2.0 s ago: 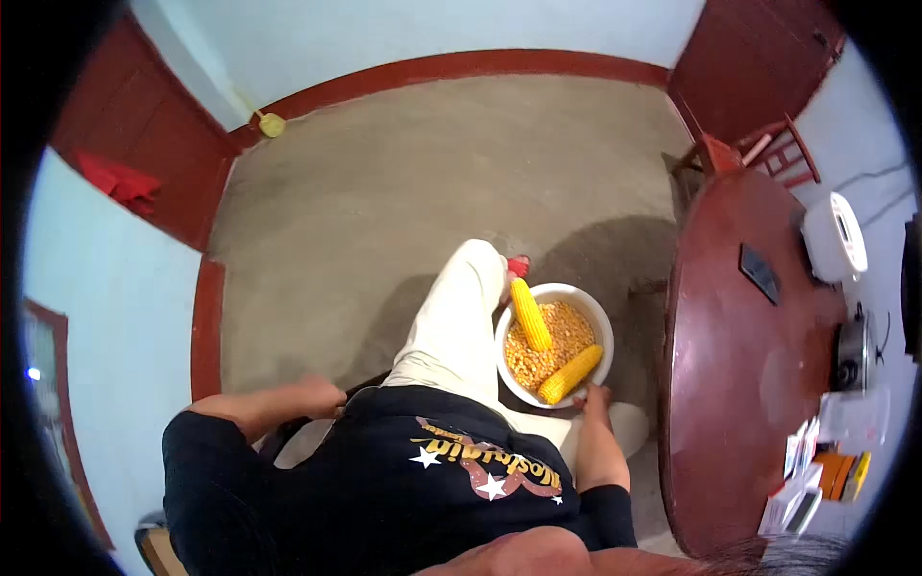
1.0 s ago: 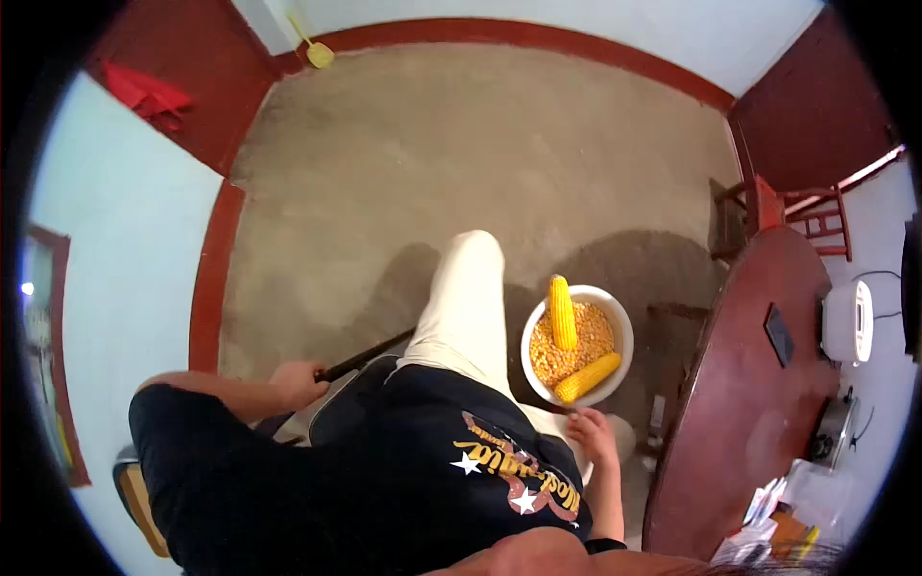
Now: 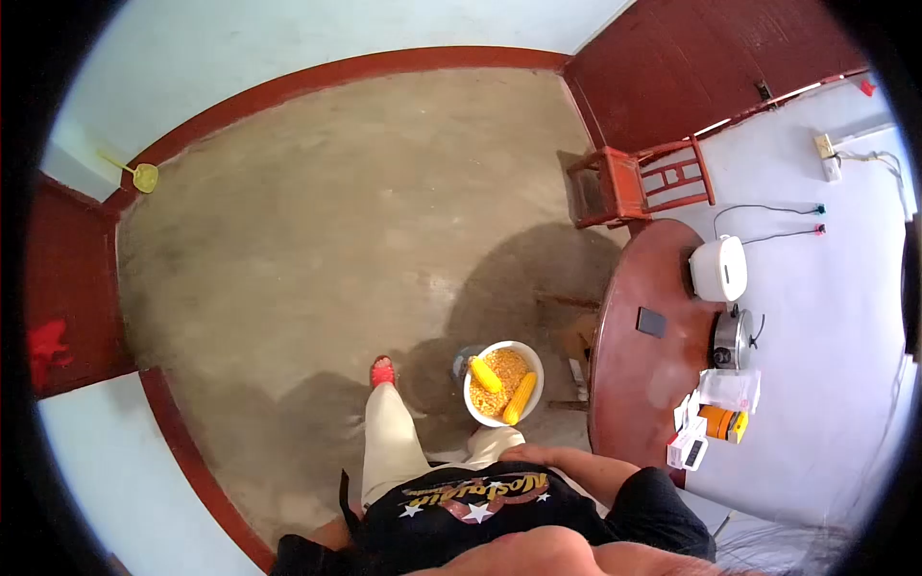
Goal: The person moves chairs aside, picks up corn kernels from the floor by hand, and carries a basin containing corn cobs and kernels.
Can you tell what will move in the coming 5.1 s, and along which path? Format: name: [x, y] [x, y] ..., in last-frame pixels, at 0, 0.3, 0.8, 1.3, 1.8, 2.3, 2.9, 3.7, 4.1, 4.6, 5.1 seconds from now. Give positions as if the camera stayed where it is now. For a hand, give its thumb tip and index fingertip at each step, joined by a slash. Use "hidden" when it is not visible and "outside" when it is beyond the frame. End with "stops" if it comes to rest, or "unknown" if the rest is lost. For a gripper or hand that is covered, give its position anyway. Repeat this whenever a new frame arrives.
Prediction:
left hand: [358, 495]/[354, 497] [325, 481]/[330, 482] [302, 473]/[299, 469] [297, 453]/[299, 454] [197, 402]/[202, 399] [139, 359]/[145, 362] [117, 294]/[124, 304] [117, 238]/[121, 246] [118, 257]/[123, 258] [116, 265]/[121, 267] [116, 267]/[119, 268]
right hand: [506, 464]/[499, 468] [488, 441]/[489, 444] [471, 391]/[465, 389] [350, 242]/[354, 239] [174, 203]/[178, 200] [126, 154]/[128, 155] [91, 221]/[92, 219] [105, 280]/[105, 279] [137, 271]/[138, 276] [135, 292]/[135, 293] [137, 295]/[136, 293]

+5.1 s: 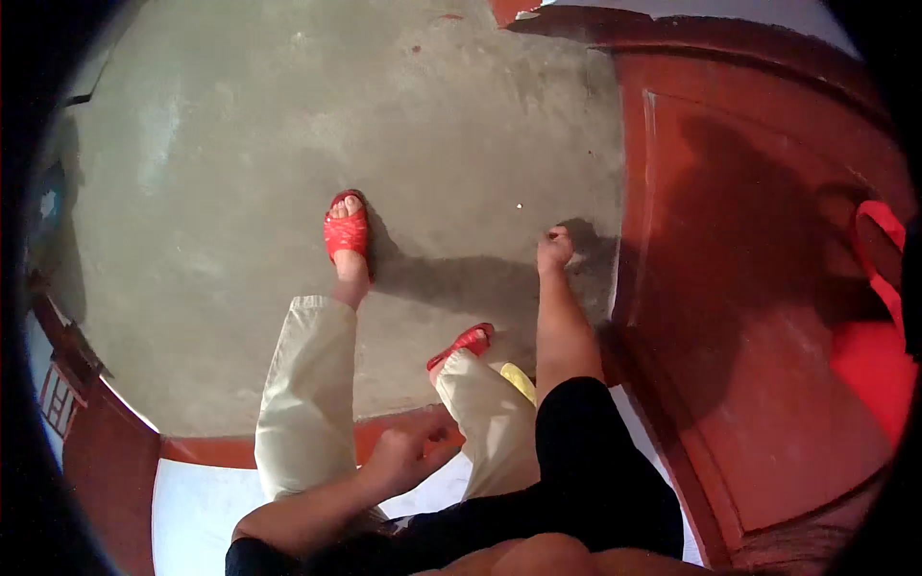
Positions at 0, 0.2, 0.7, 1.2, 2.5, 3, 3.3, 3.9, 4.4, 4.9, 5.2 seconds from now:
left hand: [453, 448]/[452, 431] [450, 451]/[453, 430] [408, 396]/[414, 384] [222, 552]/[261, 570] unknown
right hand: [544, 229]/[548, 231] [524, 211]/[529, 207] [464, 234]/[467, 238] outside unknown

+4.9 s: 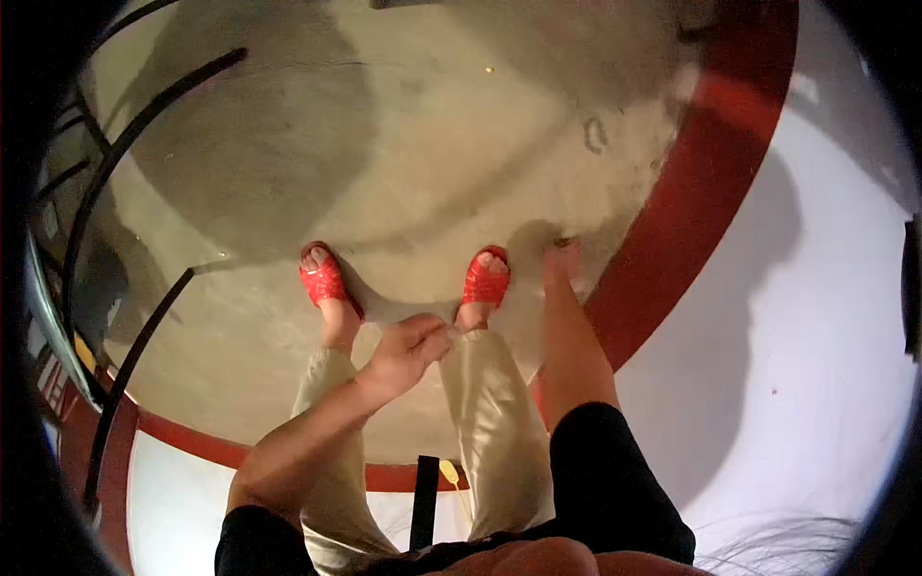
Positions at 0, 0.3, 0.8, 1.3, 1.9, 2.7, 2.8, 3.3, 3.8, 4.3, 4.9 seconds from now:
black padded armchair: [49, 295] [49, 295] [49, 295] [49, 295] [49, 295] [49, 279] [66, 314] [199, 340] [267, 401] [477, 468] [311, 499]
left hand: [450, 328]/[445, 347] [424, 283]/[425, 305] [372, 261]/[384, 283] [332, 310]/[354, 310] [117, 492]/[136, 486] [148, 499]/[161, 507] [189, 526]/[195, 529] [224, 492]/[213, 482] [260, 537]/[243, 526] outside [234, 535]/[243, 540]
right hand: [557, 245]/[564, 242] [513, 106]/[516, 102] [484, 81]/[495, 88] [336, 368]/[325, 334] unknown

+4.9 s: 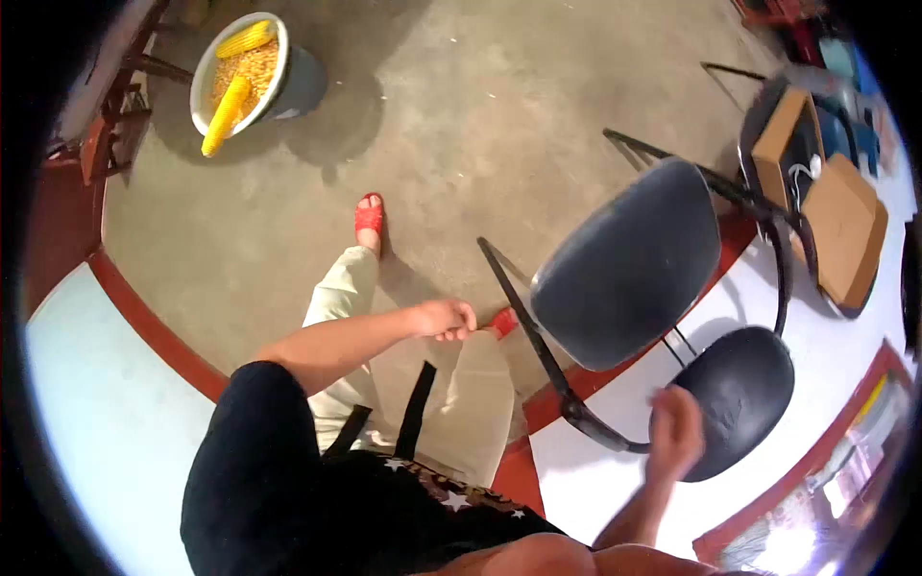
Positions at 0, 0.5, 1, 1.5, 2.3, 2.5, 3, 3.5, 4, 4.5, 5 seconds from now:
handful of loose corn kernels: hidden hidden hidden hidden [340, 158] [341, 166] [335, 170] [343, 158] [342, 155] [367, 149] [395, 144]
left hand: [466, 323]/[470, 332] [324, 173]/[321, 172] [350, 162]/[346, 160] [354, 156]/[348, 153] [342, 155]/[344, 154] [342, 161]/[345, 162] [333, 161]/[340, 162] [343, 149]/[348, 151] [342, 146]/[348, 148] [341, 132]/[350, 129] [397, 133]/[401, 137]
right hand: [667, 408]/[672, 392] [448, 205]/[447, 202] [454, 174]/[463, 174] [449, 170]/[456, 166] [370, 151]/[374, 150] [346, 167]/[349, 162] [347, 165]/[345, 159] [375, 97]/[375, 94] [337, 83]/[338, 82] [347, 132]/[346, 131] [493, 94]/[493, 89]

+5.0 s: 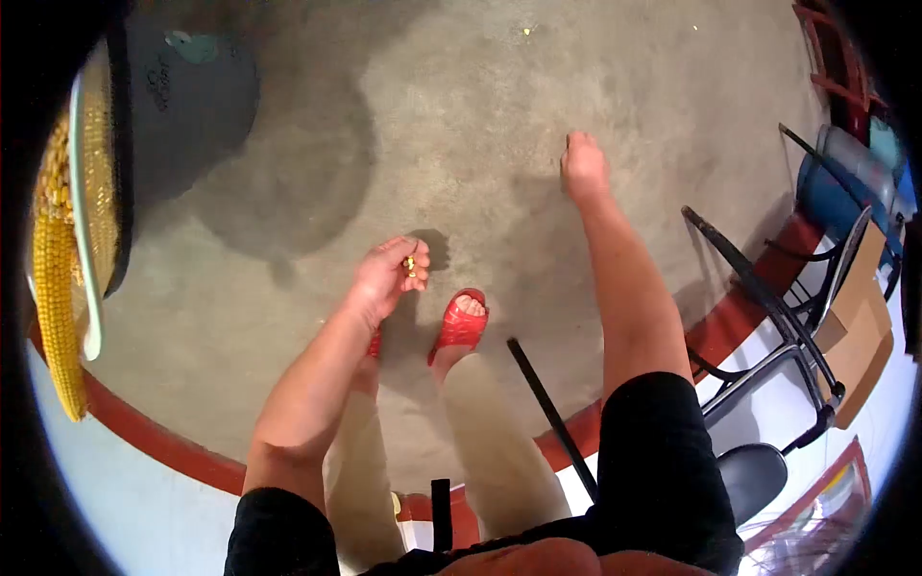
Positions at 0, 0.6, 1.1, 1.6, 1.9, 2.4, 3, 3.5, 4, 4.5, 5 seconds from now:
handful of loose corn kernels: [411, 265] [532, 380] [600, 189] [634, 6] outside outside outside outside outside outside outside
left hand: [413, 240]/[422, 250] [538, 331]/[551, 348] [579, 131]/[609, 167] outside outside outside outside outside outside outside outside
right hand: [573, 150]/[572, 140] [603, 178]/[604, 172] [530, 24]/[543, 26] [570, 5]/[568, 7] outside [693, 23]/[692, 22] outside outside outside unknown

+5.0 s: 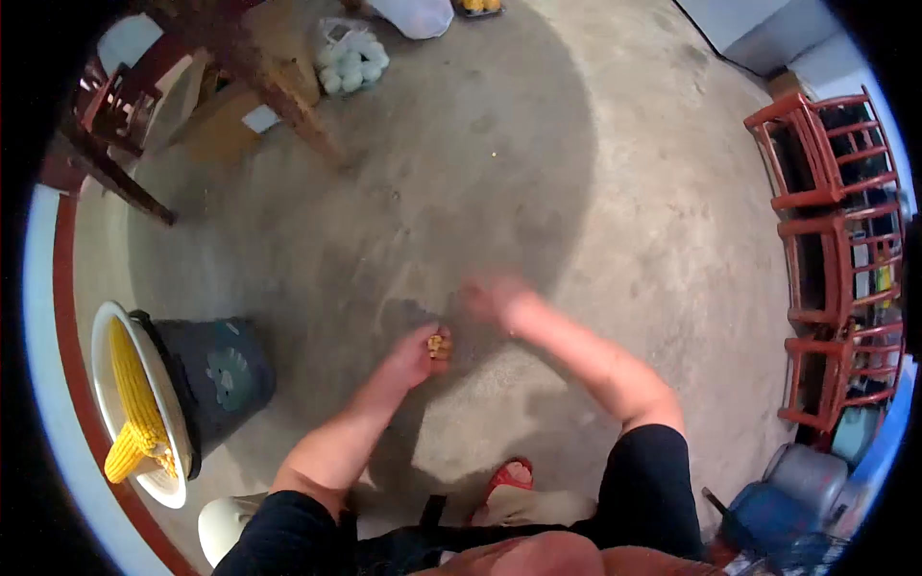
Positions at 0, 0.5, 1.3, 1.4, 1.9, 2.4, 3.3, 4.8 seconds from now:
white basin of corn cobs and kernels: [140, 403] [140, 403] [140, 403] [140, 403] [140, 403] [140, 403] [140, 403] [174, 403]
gray waste bin: [213, 377] [213, 377] [213, 377] [213, 377] [213, 377] [213, 377] hidden [222, 339]
handful of loose corn kernels: [436, 346] [431, 362] [421, 389] [426, 401] [418, 386] hidden hidden hidden
left hand: [432, 324]/[445, 333] [414, 337]/[421, 346] [429, 370]/[433, 384] [438, 386]/[442, 397] [422, 367]/[433, 378] [438, 407]/[439, 412] [86, 446]/[70, 434] [173, 477]/[180, 473]
right hand: [471, 303]/[471, 291] [486, 152]/[487, 148] [510, 348]/[505, 337] [522, 343]/[520, 333] [471, 357]/[469, 346] [450, 389]/[451, 379] [305, 400]/[287, 368] [459, 46]/[461, 41]

